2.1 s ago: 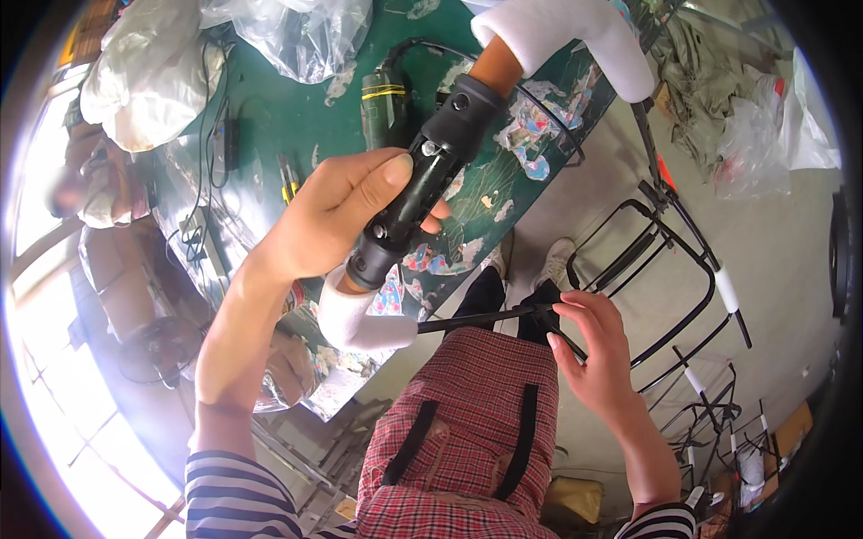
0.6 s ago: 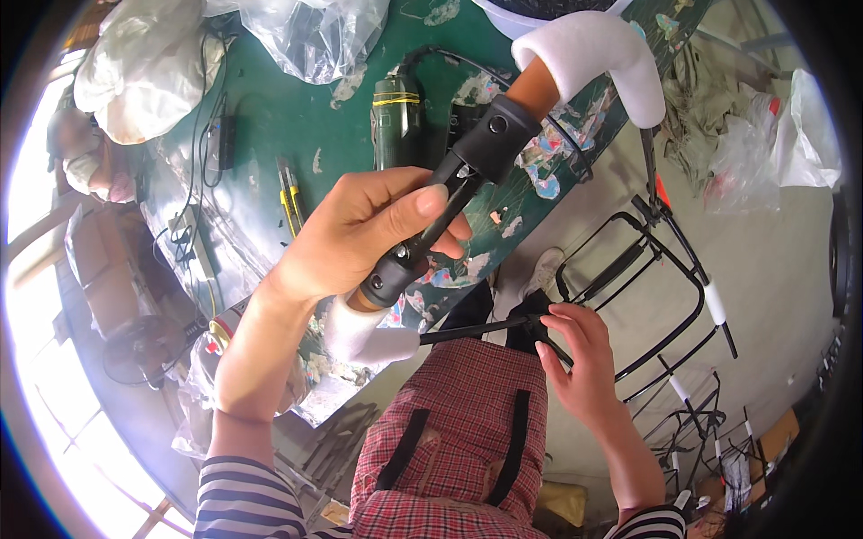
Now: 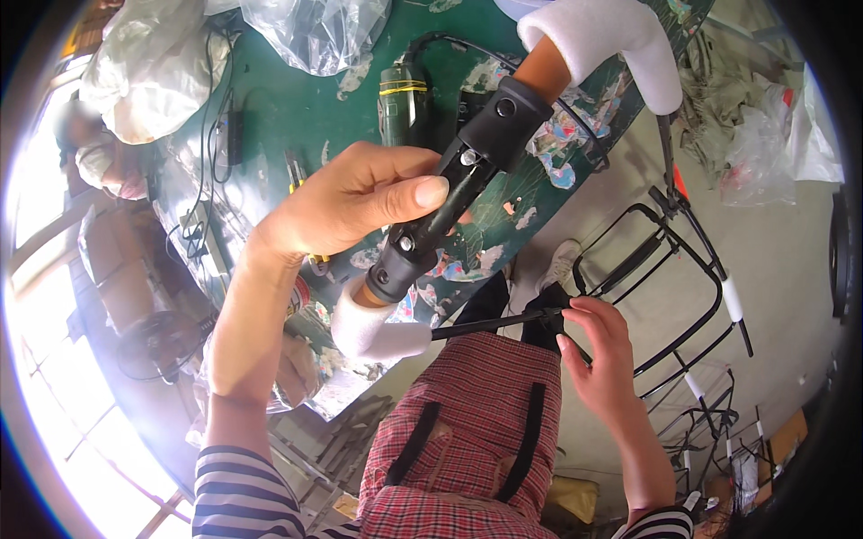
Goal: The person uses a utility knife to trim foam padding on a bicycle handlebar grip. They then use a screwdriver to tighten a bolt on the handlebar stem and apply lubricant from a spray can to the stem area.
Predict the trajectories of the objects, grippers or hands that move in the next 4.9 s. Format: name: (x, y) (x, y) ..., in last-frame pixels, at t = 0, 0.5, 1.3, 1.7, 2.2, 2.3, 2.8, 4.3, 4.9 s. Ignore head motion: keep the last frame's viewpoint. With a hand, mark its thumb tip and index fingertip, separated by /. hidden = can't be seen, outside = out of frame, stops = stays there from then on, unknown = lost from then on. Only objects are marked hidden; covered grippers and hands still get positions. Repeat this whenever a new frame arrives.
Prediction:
yellow and black utility knife: (295, 175) (295, 175) (295, 175) (295, 175) (268, 263) (267, 276) (292, 227) (314, 207) (337, 189)
left hand: (444, 187)/(460, 192) (445, 198)/(450, 193) (430, 188)/(448, 196) (305, 207)/(280, 196) (258, 305)/(273, 265) (262, 329)/(278, 287) (251, 292)/(302, 244) (261, 324)/(301, 248) (243, 302)/(313, 226)
right hand: (563, 340)/(571, 314) (571, 338)/(578, 313) (462, 231)/(422, 179) (453, 213)/(417, 188) (448, 212)/(455, 199) (448, 213)/(458, 200) (443, 210)/(447, 200) (447, 219)/(457, 207) (443, 221)/(465, 220)

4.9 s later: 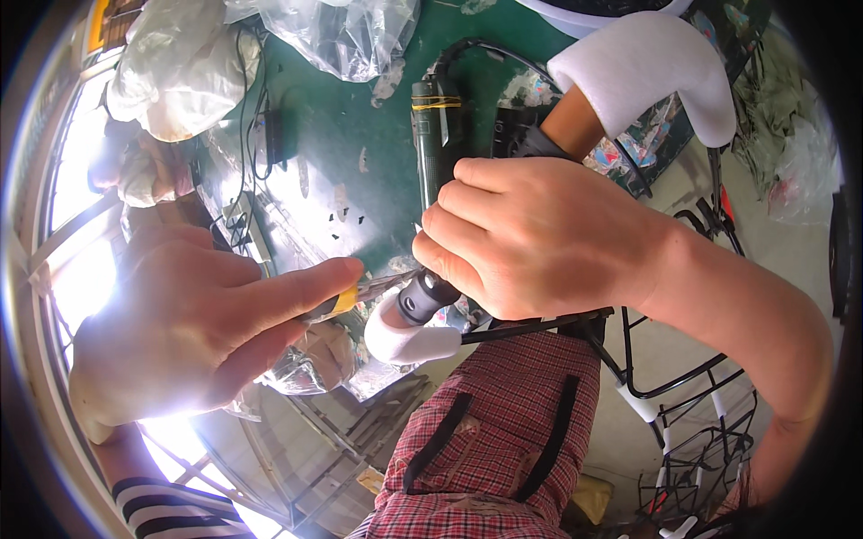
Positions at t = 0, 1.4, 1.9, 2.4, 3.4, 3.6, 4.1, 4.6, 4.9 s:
black metal frame with padded handlebar: (475, 226) (475, 225) (476, 223) (476, 222) (474, 225) (476, 224) (475, 223) (486, 236) (492, 223)
yellow and black utility knife: (337, 302) (343, 300) (342, 289) (342, 286) (343, 297) (342, 299) (331, 314) (353, 215) (347, 220)
left hand: (276, 334)/(337, 272) (262, 325)/(334, 274) (264, 318)/(324, 263) (260, 319)/(326, 262) (261, 323)/(325, 266) (263, 325)/(323, 268) (258, 319)/(314, 262) (347, 246)/(338, 200) (438, 330)/(424, 262)
right hand: (470, 254)/(493, 253) (470, 237)/(484, 240) (466, 235)/(480, 238) (465, 238)/(481, 237) (458, 246)/(484, 241) (457, 244)/(483, 240) (467, 243)/(485, 236) (469, 247)/(473, 240) (487, 251)/(458, 233)

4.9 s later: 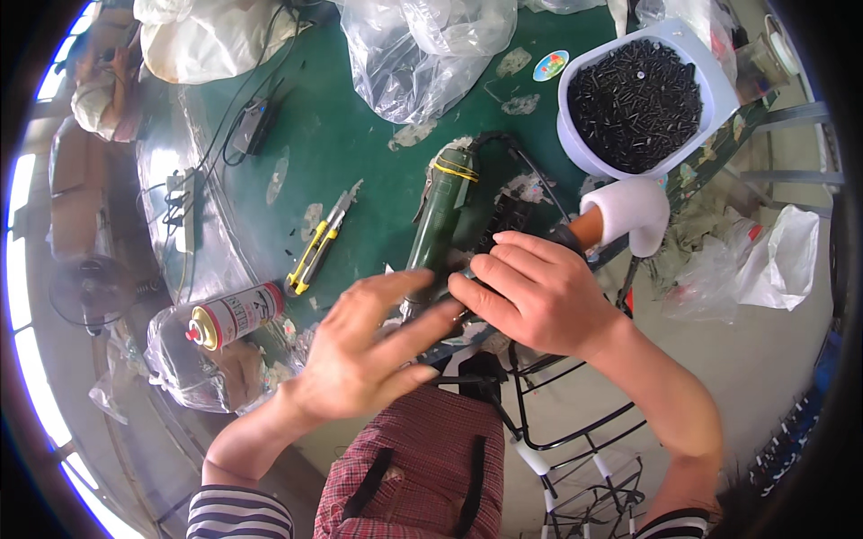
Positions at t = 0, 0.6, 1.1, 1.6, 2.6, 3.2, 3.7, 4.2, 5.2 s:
black metal frame with padded handlebar: (499, 276) (508, 266) (500, 247) (485, 291) (478, 274) (474, 267) (470, 265) (470, 263) (475, 269)
red and white spray can: (236, 315) (236, 315) (236, 315) (236, 315) (382, 463) (394, 440) (385, 385) (388, 384) (286, 410)
left hand: (427, 357)/(432, 296) (494, 322)/(475, 265) (495, 283)/(479, 262) (327, 368)/(255, 351) (396, 472)/(348, 350) (428, 414)/(410, 325) (401, 383)/(424, 298) (403, 378)/(422, 299) (305, 382)/(262, 296)
right hand: (484, 297)/(470, 278) (553, 339)/(551, 291) (565, 426)/(573, 403) (530, 360)/(508, 319) (471, 265)/(475, 269) (467, 267)/(475, 271) (460, 267)/(467, 272) (458, 266)/(465, 270) (469, 277)/(468, 278)

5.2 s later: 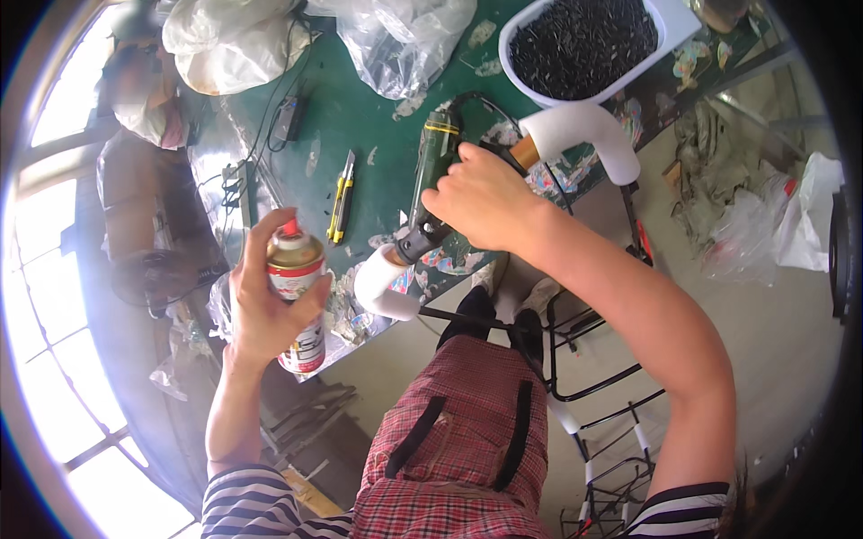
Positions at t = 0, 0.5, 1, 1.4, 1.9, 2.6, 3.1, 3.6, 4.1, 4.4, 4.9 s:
black metal frame with padded handlebar: (458, 205) (475, 204) (483, 205) (484, 208) (473, 202) (454, 191) (457, 195) (464, 199) (470, 207) (485, 206) (466, 211)
red and white spray can: (297, 296) (275, 294) (272, 272) stops
left hand: (317, 286)/(286, 221) (281, 271)/(240, 252) (277, 268)/(248, 273) (318, 294)/(279, 269) (477, 225)/(459, 201) (473, 210)/(452, 187) (466, 205)/(444, 185) (461, 238)/(444, 184) (470, 206)/(476, 211) (485, 223)/(479, 201) (435, 200)/(456, 193)
right hand: (454, 211)/(454, 212) (467, 207)/(469, 205) (483, 219)/(468, 203) (494, 216)/(491, 211) (576, 308)/(586, 276) (530, 376)/(534, 370) (539, 372)/(544, 365) (507, 345)/(512, 338) (499, 350)/(501, 342) (489, 342)/(493, 334) (495, 291)/(491, 252)

